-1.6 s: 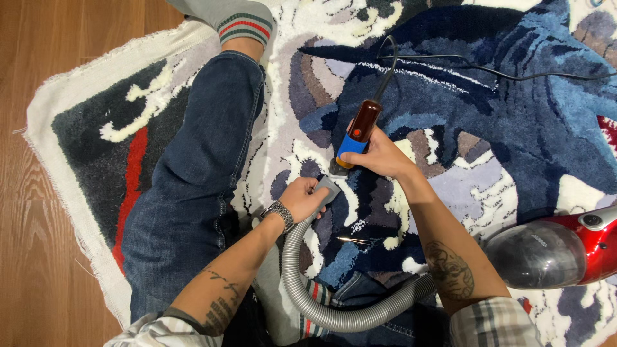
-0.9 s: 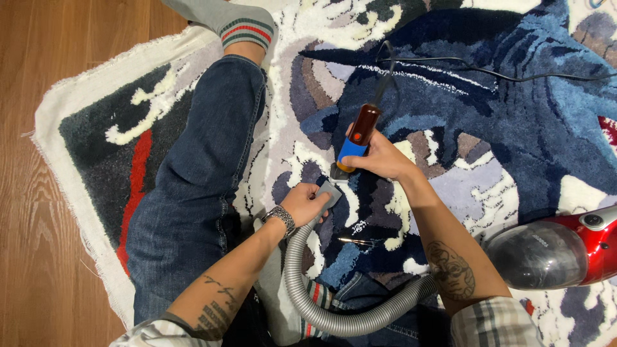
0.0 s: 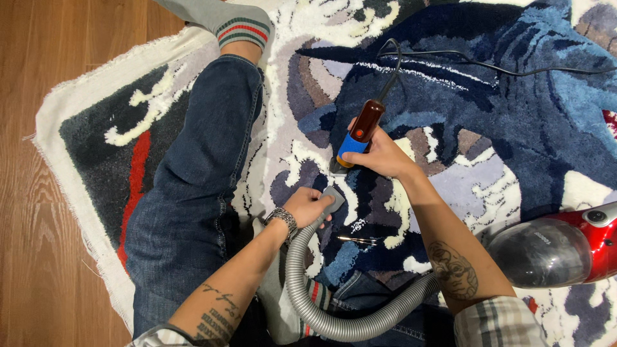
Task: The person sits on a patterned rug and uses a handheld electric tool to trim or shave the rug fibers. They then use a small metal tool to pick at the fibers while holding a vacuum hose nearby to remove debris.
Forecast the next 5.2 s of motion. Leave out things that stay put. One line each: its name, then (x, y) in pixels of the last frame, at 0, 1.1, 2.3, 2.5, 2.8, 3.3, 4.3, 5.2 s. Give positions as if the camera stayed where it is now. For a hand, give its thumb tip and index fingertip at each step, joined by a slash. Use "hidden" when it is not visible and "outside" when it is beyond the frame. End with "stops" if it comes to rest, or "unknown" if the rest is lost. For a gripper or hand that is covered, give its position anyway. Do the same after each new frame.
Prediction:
electric trimmer with blue tape: (358, 137) (346, 146) (374, 133) (366, 137) (361, 140) (355, 143) (352, 144) (349, 148)
right hand: (346, 157)/(350, 129) (343, 167)/(333, 138) (354, 146)/(373, 122) (348, 152)/(364, 126) (345, 155)/(357, 130) (339, 161)/(351, 133) (334, 161)/(347, 134) (335, 168)/(342, 138)

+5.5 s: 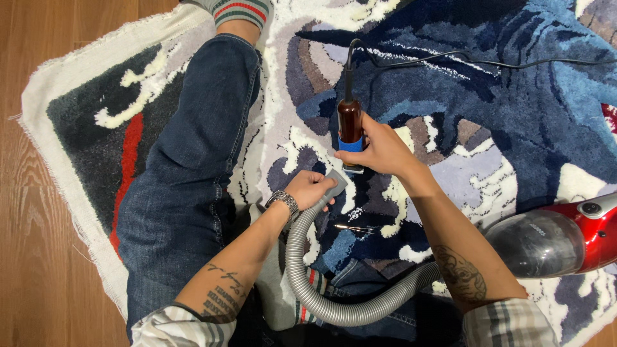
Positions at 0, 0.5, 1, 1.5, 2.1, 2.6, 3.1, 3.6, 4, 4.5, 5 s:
electric trimmer with blue tape: (350, 137) (350, 139) (350, 141) (350, 142) (395, 132) (427, 175) (404, 202) (399, 199) (398, 197) stops
gray ribbed vacuum hose: (325, 310) (324, 309) (325, 310) (325, 310) (327, 300) (321, 287) (302, 287) (300, 280) (299, 271) stops
left hand: (336, 185)/(332, 200) (336, 186)/(331, 200) (335, 186)/(332, 201) (334, 184)/(330, 200) (347, 178)/(340, 191) (342, 171)/(334, 181) (332, 182)/(326, 195) (334, 179)/(326, 191) (332, 172)/(324, 187) stops
right hand: (336, 157)/(343, 126) (339, 161)/(344, 132) (340, 162)/(344, 131) (341, 162)/(344, 132) (368, 144)/(391, 122) (415, 163)/(424, 162) (388, 196)/(411, 199) (380, 190)/(402, 198) (379, 186)/(402, 194) (376, 184)/(398, 195) (376, 180)/(393, 195)

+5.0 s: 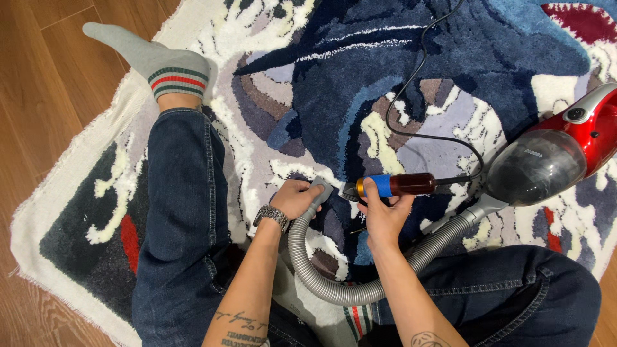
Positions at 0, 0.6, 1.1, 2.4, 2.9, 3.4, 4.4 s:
electric trimmer with blue tape: (389, 186) (388, 186) (385, 186) (379, 188) (421, 184) (419, 182) (423, 177)
gray ribbed vacuum hose: (333, 292) (333, 292) (332, 292) (331, 291) (343, 299) (347, 300) (344, 289)
left hand: (322, 190)/(322, 205) (322, 190)/(321, 204) (320, 188)/(319, 202) (316, 188)/(316, 202) (345, 191)/(342, 208) (346, 188)/(343, 203) (335, 177)/(331, 189)
right hand: (366, 179)/(388, 185) (365, 178)/(389, 183) (364, 177)/(386, 187) (359, 175)/(378, 188) (405, 168)/(424, 179) (399, 176)/(421, 177) (401, 172)/(422, 170)

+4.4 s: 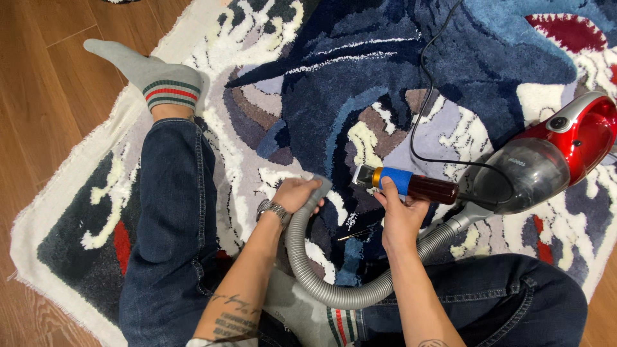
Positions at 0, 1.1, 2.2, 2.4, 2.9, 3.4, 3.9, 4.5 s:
electric trimmer with blue tape: (405, 183) (412, 182) (408, 192) (413, 184) (415, 147) (417, 152) stops
gray ribbed vacuum hose: (330, 295) (341, 310) (335, 312) (336, 312) (341, 308) (348, 315) (350, 314) (359, 313)
small metal tweezers: (355, 234) (355, 234) (355, 234) (355, 234) (355, 234) (354, 231) (359, 216) (350, 179)
left hand: (321, 184)/(319, 196) (332, 198)/(333, 211) (313, 198)/(314, 213) (313, 198)/(313, 210) (314, 199)/(293, 196) (334, 210)/(308, 204) (331, 205)/(301, 202) (333, 196)/(301, 199)
right hand: (384, 179)/(405, 176) (390, 185)/(410, 175) (424, 178)/(411, 183) (422, 167)/(419, 173) (396, 147)/(415, 139) (364, 232)/(358, 227) (369, 226)/(363, 220) (348, 185)/(346, 179)

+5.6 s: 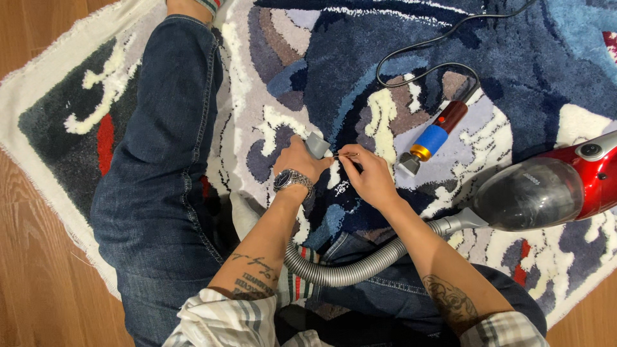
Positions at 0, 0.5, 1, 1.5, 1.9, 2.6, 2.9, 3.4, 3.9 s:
small metal tweezers: (347, 155) (350, 154) (351, 155) (350, 152) (360, 143) (351, 149) (353, 149) (348, 151) (357, 135)
right hand: (342, 157)/(339, 152) (344, 156)/(343, 150) (345, 159)/(344, 153) (346, 151)/(346, 150) (349, 144)/(351, 140) (346, 148)/(345, 147) (347, 152)/(350, 147) (343, 152)/(341, 151) (344, 136)/(349, 131)

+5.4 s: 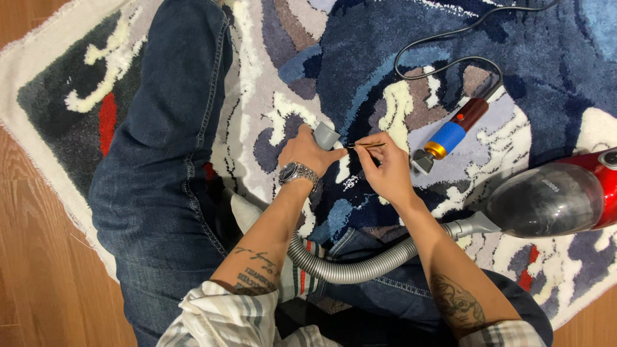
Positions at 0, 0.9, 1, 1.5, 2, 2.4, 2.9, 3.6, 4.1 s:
small metal tweezers: (364, 146) (359, 150) (359, 150) (377, 134) (359, 148) (358, 147) (369, 134) (373, 138) (382, 134)
right hand: (360, 148)/(361, 142) (354, 152)/(354, 148) (353, 152)/(352, 149) (365, 133)/(367, 132) (353, 150)/(353, 146) (352, 148)/(351, 146) (357, 136)/(361, 132) (364, 139)/(364, 136) (371, 135)/(375, 130)

